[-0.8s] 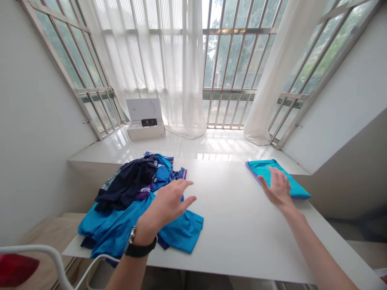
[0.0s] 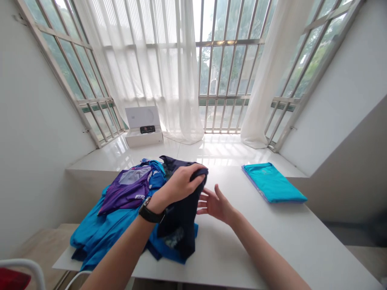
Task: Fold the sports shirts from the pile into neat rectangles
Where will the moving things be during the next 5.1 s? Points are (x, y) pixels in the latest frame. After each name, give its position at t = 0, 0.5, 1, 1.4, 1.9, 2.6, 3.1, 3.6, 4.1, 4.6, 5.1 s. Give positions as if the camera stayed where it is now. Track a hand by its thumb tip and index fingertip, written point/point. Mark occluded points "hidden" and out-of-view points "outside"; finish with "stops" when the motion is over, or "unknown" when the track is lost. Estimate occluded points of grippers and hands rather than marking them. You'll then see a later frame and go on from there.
navy sports shirt with patterned panel: (180, 206) (207, 205) (202, 207) (204, 207) (202, 206) (201, 205) (205, 211) (202, 216) (200, 215) stops
left hand: (201, 176)/(206, 170) (198, 180)/(200, 183) (198, 185)/(199, 181) (195, 189)/(200, 182) (192, 182)/(196, 175) (188, 176)/(189, 178) (194, 190)/(192, 190) (200, 186)/(200, 197) (198, 183)/(198, 183) (199, 195)/(205, 183) (190, 177)/(191, 179)
right hand: (213, 182)/(197, 190) (210, 185)/(206, 187) (205, 186)/(201, 185) (211, 183)/(206, 184) (214, 179)/(205, 183) (227, 175)/(227, 172) (218, 183)/(222, 177) (208, 189)/(207, 182) (201, 194)/(197, 188) (205, 188)/(206, 180) (206, 193)/(206, 195)

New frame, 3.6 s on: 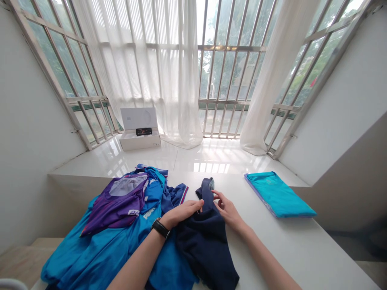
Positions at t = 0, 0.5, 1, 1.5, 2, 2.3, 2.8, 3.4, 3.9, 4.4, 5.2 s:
navy sports shirt with patterned panel: (207, 238) (206, 237) (206, 238) (203, 239) (205, 241) (205, 239) (222, 243) (216, 235) (216, 234) (213, 236) (216, 242)
left hand: (204, 200)/(204, 213) (202, 196)/(201, 194) (204, 212)/(209, 196) (193, 190)/(193, 191) (190, 188)/(187, 183) (188, 186)/(184, 179) (203, 215)/(207, 201) (191, 191)/(191, 180) (192, 200)/(194, 182) (193, 194)/(193, 182) (211, 221)/(214, 215)
right hand: (212, 202)/(210, 194) (206, 210)/(200, 203) (210, 203)/(210, 192) (211, 209)/(210, 210) (220, 200)/(212, 194) (229, 189)/(225, 186) (246, 183)/(242, 182) (240, 188)/(237, 177) (240, 188)/(240, 179) (227, 191)/(227, 189) (229, 191)/(224, 188)

